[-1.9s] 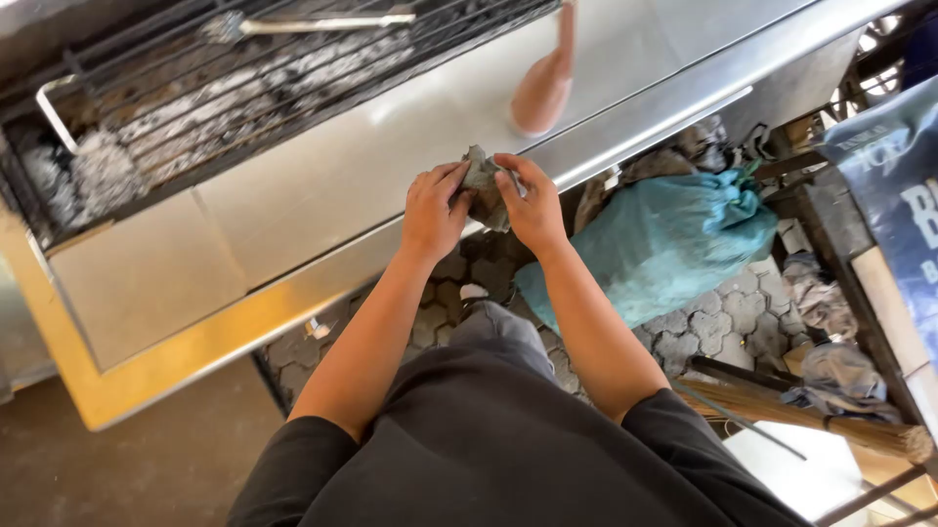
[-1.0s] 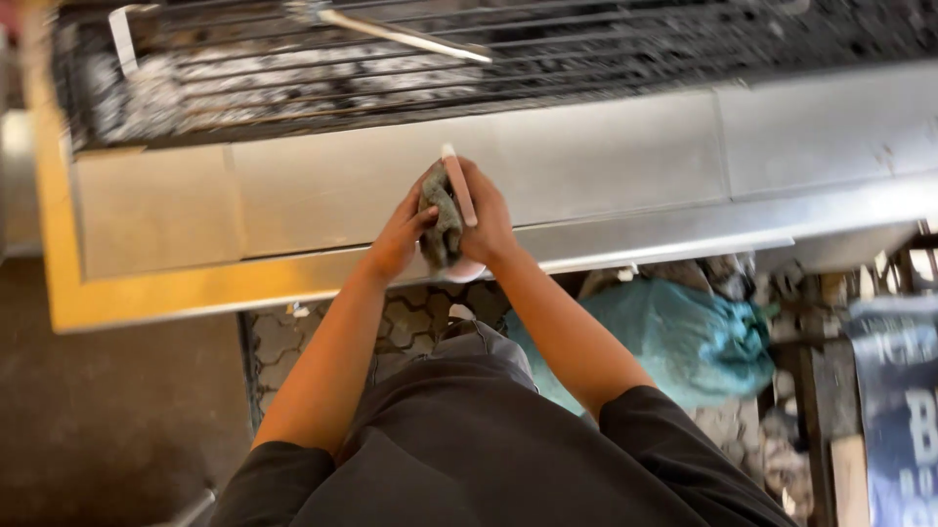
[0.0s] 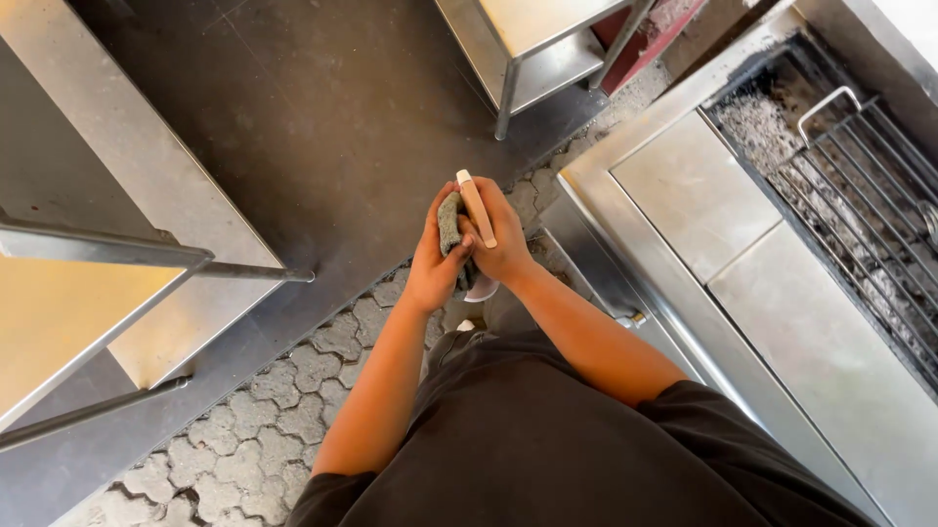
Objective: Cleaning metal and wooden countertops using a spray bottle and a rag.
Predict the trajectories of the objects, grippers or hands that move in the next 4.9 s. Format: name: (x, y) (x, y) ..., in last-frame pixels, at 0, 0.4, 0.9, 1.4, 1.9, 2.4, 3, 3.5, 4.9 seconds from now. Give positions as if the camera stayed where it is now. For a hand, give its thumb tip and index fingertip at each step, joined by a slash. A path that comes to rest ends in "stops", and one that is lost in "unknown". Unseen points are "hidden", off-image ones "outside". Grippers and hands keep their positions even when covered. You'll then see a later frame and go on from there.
grey-green rag: (453, 234) (452, 97) outside outside outside outside outside outside outside
pink spray bottle: (479, 246) (469, 119) outside outside outside outside outside outside outside
left hand: (476, 239)/(451, 182) (466, 85)/(440, 45) outside outside outside outside outside outside outside
right hand: (460, 219)/(456, 187) (462, 75)/(459, 55) outside outside outside outside outside outside outside

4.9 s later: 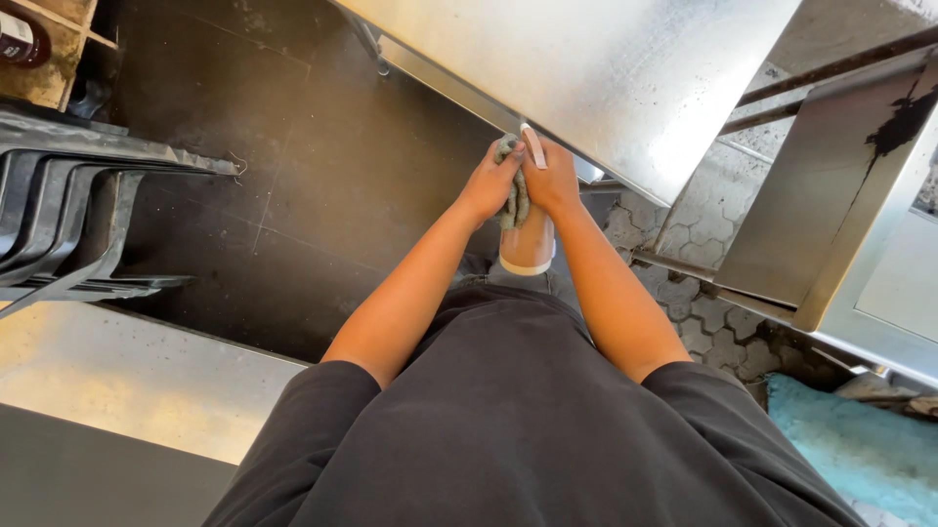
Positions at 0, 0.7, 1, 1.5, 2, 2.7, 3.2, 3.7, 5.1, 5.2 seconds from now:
grey-green rag: (513, 179) (437, 142) (420, 91) (417, 6) outside outside outside outside (448, 50) (419, 55)
pink spray bottle: (529, 214) (466, 173) (449, 126) (441, 43) outside outside (361, 7) (394, 13) (441, 88) (419, 101)
left hand: (527, 142)/(518, 137) (437, 103)/(435, 101) (419, 48)/(420, 53) outside outside outside outside outside (477, 5)/(477, 23) (444, 10)/(450, 26)
right hand: (520, 142)/(526, 158) (435, 106)/(450, 120) (418, 57)/(433, 73) outside outside outside outside outside (472, 15)/(477, 44) (448, 21)/(449, 54)

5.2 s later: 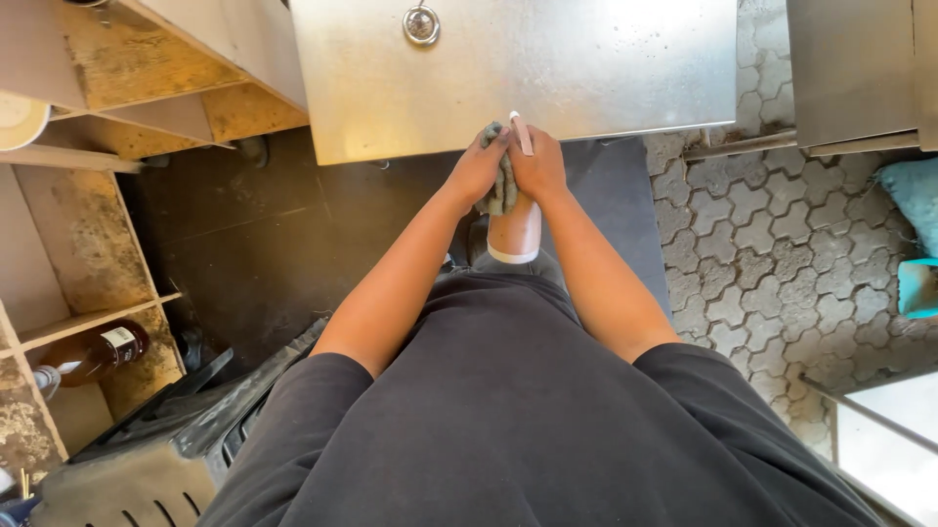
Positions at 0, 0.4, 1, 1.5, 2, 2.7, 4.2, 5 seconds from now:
grey-green rag: (498, 170) (494, 219) (614, 218) (717, 191) (720, 164) (726, 135) (416, 237) (702, 215)
pink spray bottle: (517, 202) (507, 242) (605, 248) (695, 228) (702, 198) (696, 172) (462, 252) (688, 254)
left hand: (509, 127)/(501, 126) (513, 181)/(507, 172) (651, 186)/(638, 182) (760, 158)/(730, 161) (758, 121)/(730, 127) (753, 97)/(745, 103) (404, 197)/(415, 201) (741, 186)/(726, 200)
right hand: (507, 129)/(514, 148) (506, 180)/(513, 194) (637, 186)/(628, 203) (737, 158)/(721, 171) (741, 125)/(720, 129) (737, 100)/(725, 115) (409, 204)/(426, 211) (734, 191)/(718, 205)

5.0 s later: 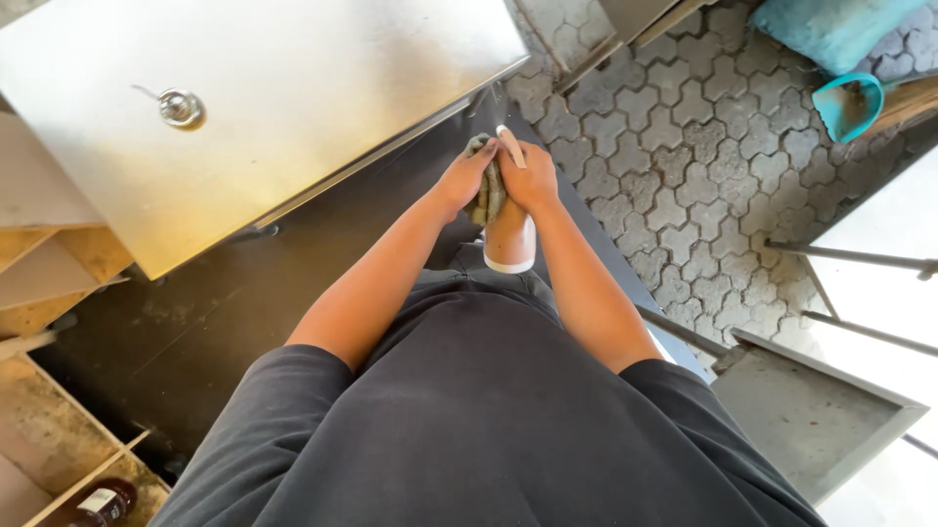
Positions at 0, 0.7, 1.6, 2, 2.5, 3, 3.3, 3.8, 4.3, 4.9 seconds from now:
grey-green rag: (485, 179) outside outside outside outside (409, 189) (345, 249) (214, 182) (160, 154) outside
pink spray bottle: (510, 214) outside outside outside outside outside outside outside hidden hidden
receipt spike with round chrome base: (179, 107) (179, 107) (179, 107) (179, 107) (179, 107) (179, 107) (179, 107) (179, 107) (168, 102) outside
left hand: (497, 138)/(504, 153) outside outside outside outside (406, 204)/(347, 209) (341, 246)/(315, 249) (199, 196)/(183, 198) (144, 139)/(133, 140) outside
right hand: (499, 144)/(502, 160) outside outside outside outside/(511, 0) (398, 171)/(383, 166) (333, 227)/(311, 217) (211, 144)/(197, 129) (145, 93)/(138, 84) outside

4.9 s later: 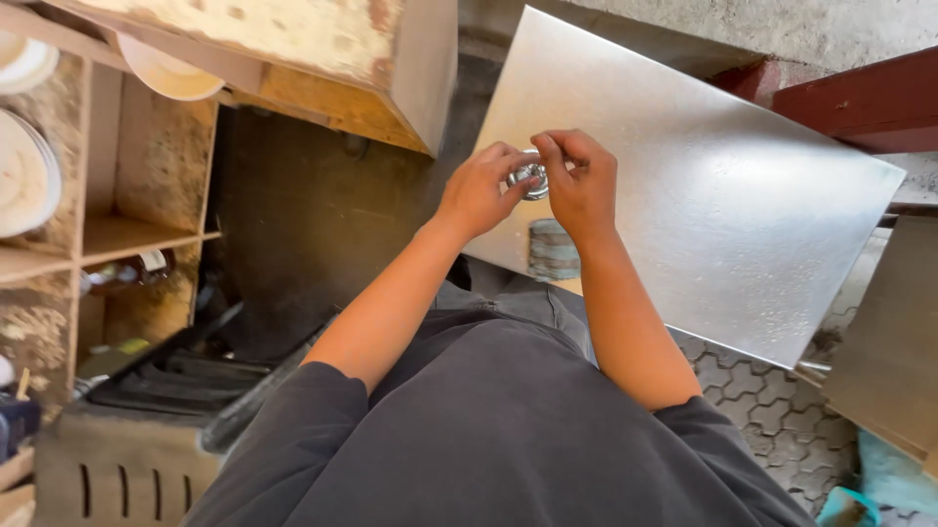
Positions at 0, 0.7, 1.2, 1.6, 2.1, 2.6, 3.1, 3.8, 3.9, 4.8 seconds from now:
grey-green rag: (553, 249) (553, 249) (553, 249) (565, 249) (554, 240) (527, 119) (542, 28) (479, 234) (482, 240) (599, 36)
receipt spike with round chrome base: (529, 177) (315, 5) outside outside outside outside outside hidden hidden hidden
left hand: (532, 186)/(536, 162) (283, 16)/outside (500, 165)/(505, 138) (555, 258)/(558, 230) (529, 277)/(538, 241) (506, 147)/(515, 116) (543, 45)/(543, 28) (462, 263)/(467, 231) (462, 265)/(470, 236) (581, 63)/(586, 39)
right hand: (540, 136)/(533, 139) (282, 36)/(296, 17) (526, 156)/(536, 130) (577, 266)/(584, 237) (542, 277)/(545, 238) (516, 169)/(522, 121) (530, 73)/(554, 31) (467, 277)/(476, 233) (468, 285)/(479, 238) (563, 92)/(594, 44)

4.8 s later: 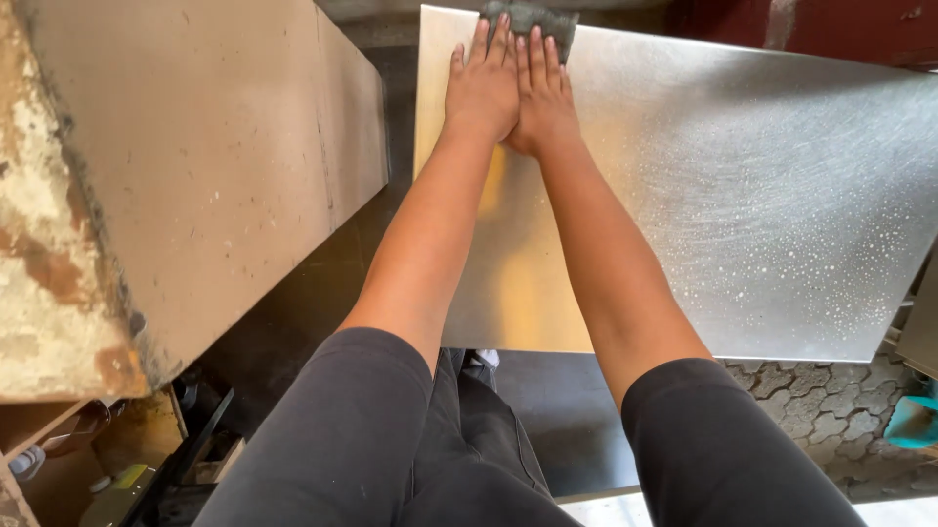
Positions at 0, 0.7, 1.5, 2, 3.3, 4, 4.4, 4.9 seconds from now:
grey-green rag: (526, 35) (526, 293) (561, 238) (621, 31) (593, 325) (663, 65) (673, 57) (661, 298)
left hand: (511, 75)/(510, 34) (502, 332)/(513, 292) (544, 261)/(546, 230) (600, 70)/(596, 27) (577, 352)/(585, 313) (642, 115)/(645, 79) (648, 115)/(651, 77) (647, 336)/(657, 296)
right hand: (498, 115)/(524, 40) (513, 348)/(522, 282) (545, 290)/(553, 228) (588, 109)/(611, 32) (583, 370)/(595, 310) (639, 145)/(661, 87) (637, 148)/(666, 85) (640, 358)/(657, 288)

